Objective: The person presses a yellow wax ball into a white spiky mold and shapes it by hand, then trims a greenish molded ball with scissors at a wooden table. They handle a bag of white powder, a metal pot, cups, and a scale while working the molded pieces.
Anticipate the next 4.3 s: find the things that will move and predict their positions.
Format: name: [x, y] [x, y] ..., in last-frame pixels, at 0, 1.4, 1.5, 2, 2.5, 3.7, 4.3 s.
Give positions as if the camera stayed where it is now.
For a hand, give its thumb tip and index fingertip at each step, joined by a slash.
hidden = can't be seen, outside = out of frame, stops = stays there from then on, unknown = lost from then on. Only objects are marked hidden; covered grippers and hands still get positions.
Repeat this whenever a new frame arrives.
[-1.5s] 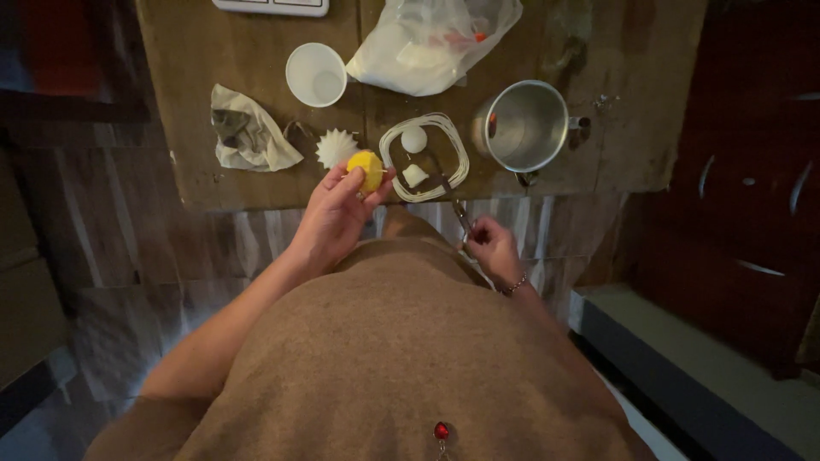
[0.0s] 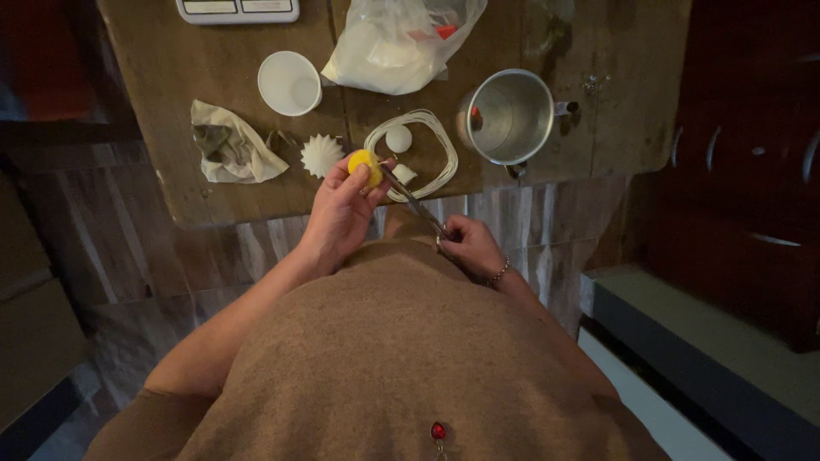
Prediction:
right hand: [440, 243]/[447, 242] [434, 251]/[445, 253] [434, 251]/[445, 254] [433, 251]/[437, 253] [434, 250]/[445, 256] [428, 241]/[432, 229] [423, 234]/[423, 234]

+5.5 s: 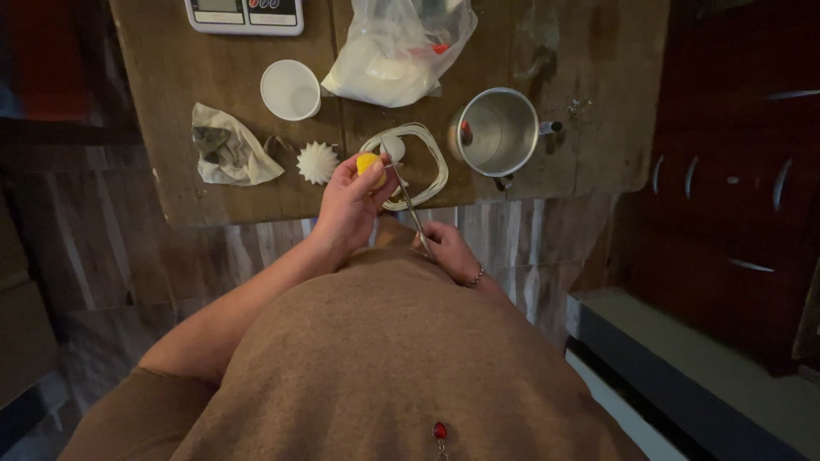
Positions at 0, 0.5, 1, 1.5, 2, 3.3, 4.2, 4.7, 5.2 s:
yellow flower-shaped wax ball: [370, 168] [372, 167] [372, 168] [341, 175] [352, 179] [238, 247] outside outside outside
metal scissors: [411, 209] [410, 205] [410, 204] [433, 175] [435, 158] stops
left hand: [375, 164]/[374, 155] [377, 164]/[379, 156] [376, 162]/[379, 155] [336, 164]/[352, 159] [338, 174]/[357, 164] [220, 239]/[251, 227] outside/[4, 203] outside outside
right hand: [416, 238]/[417, 243] [418, 238]/[418, 245] [421, 237]/[419, 244] [440, 210]/[456, 213] [444, 189]/[460, 190] [262, 233]/[253, 229] [25, 202]/[12, 201] outside outside

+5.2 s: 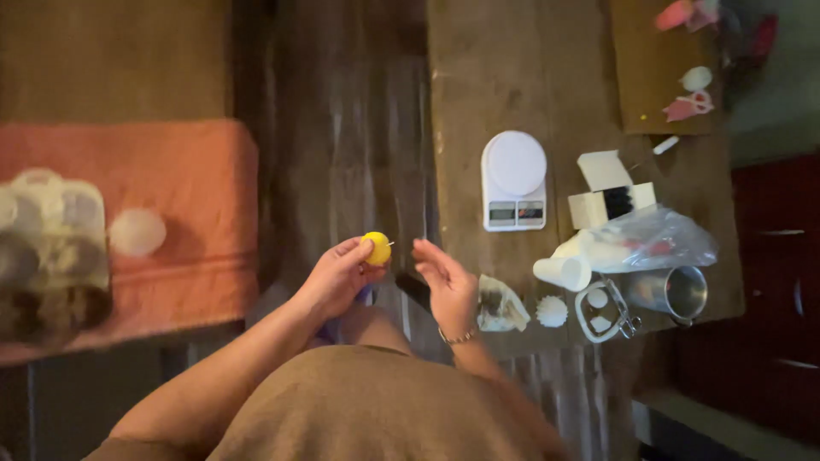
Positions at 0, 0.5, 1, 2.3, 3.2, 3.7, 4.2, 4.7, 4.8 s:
yellow flower-shaped wax ball: [375, 248] [412, 89] outside outside outside outside outside stops
left hand: [365, 242]/[377, 240] [410, 92]/[416, 83] outside outside outside outside outside outside outside
right hand: [420, 262]/[423, 240] [484, 195]/[489, 175] [512, 123]/[514, 113] outside outside outside outside [484, 1]/[486, 1] [483, 3]/[488, 2]

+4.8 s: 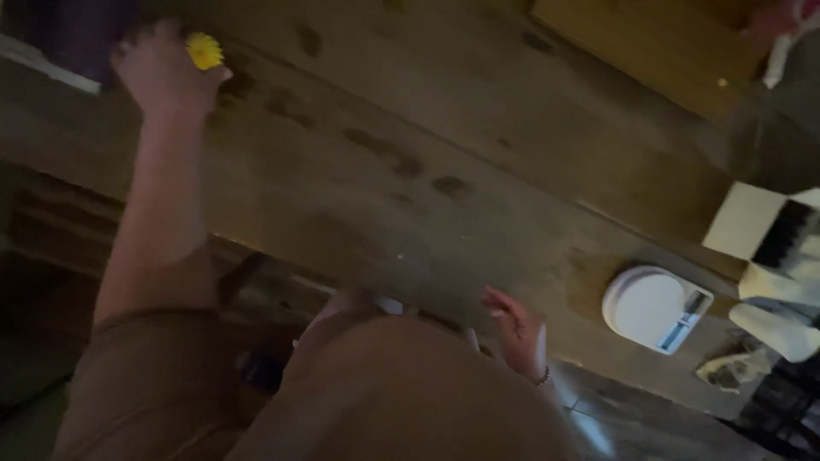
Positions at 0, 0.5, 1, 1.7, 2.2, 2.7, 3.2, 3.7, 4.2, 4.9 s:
left hand: [223, 72]/[166, 29] [422, 230]/[411, 226] [622, 365]/[603, 370] [753, 413]/[763, 404] [798, 457]/[799, 444] outside outside outside outside outside
right hand: [500, 310]/[494, 291] [601, 379]/[600, 363] [703, 426]/[704, 419] outside outside outside outside outside outside outside

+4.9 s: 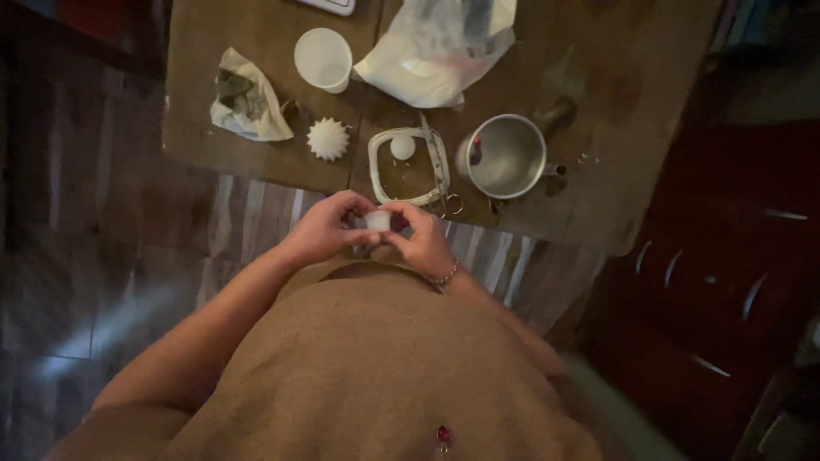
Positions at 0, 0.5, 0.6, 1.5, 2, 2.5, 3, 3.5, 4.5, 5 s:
small white shell-shaped wax piece: [378, 222] [358, 205] [356, 205] [338, 188] [340, 192] [338, 201] [337, 206] [314, 177] [291, 158] [301, 157]
left hand: [374, 237]/[370, 215] [344, 211]/[339, 202] [345, 213]/[337, 206] [318, 185]/[309, 184] [314, 185]/[320, 189] [314, 195]/[323, 197] [309, 196]/[317, 203] [299, 178]/[309, 174] [280, 158]/[273, 140] [317, 172]/[309, 165]
right hand: [382, 233]/[382, 208] [350, 217]/[353, 200] [347, 214]/[349, 201] [336, 175]/[330, 177] [333, 184]/[328, 183] [341, 179]/[337, 187] [333, 183]/[331, 186] [333, 178]/[322, 173] [432, 216]/[427, 199] [540, 210]/[532, 201]

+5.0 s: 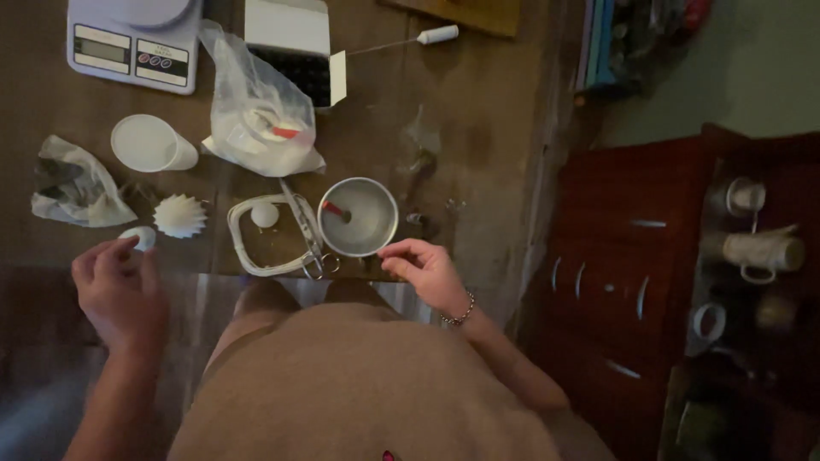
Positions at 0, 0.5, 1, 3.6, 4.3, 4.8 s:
left hand: [148, 255]/[138, 249] [183, 266]/[189, 280] [192, 250]/[191, 261] [238, 361]/[231, 352] [259, 349]/[258, 339] [265, 353]/[265, 340]
right hand: [389, 263]/[383, 256] [430, 219]/[423, 214] [464, 230]/[461, 224] outside outside outside

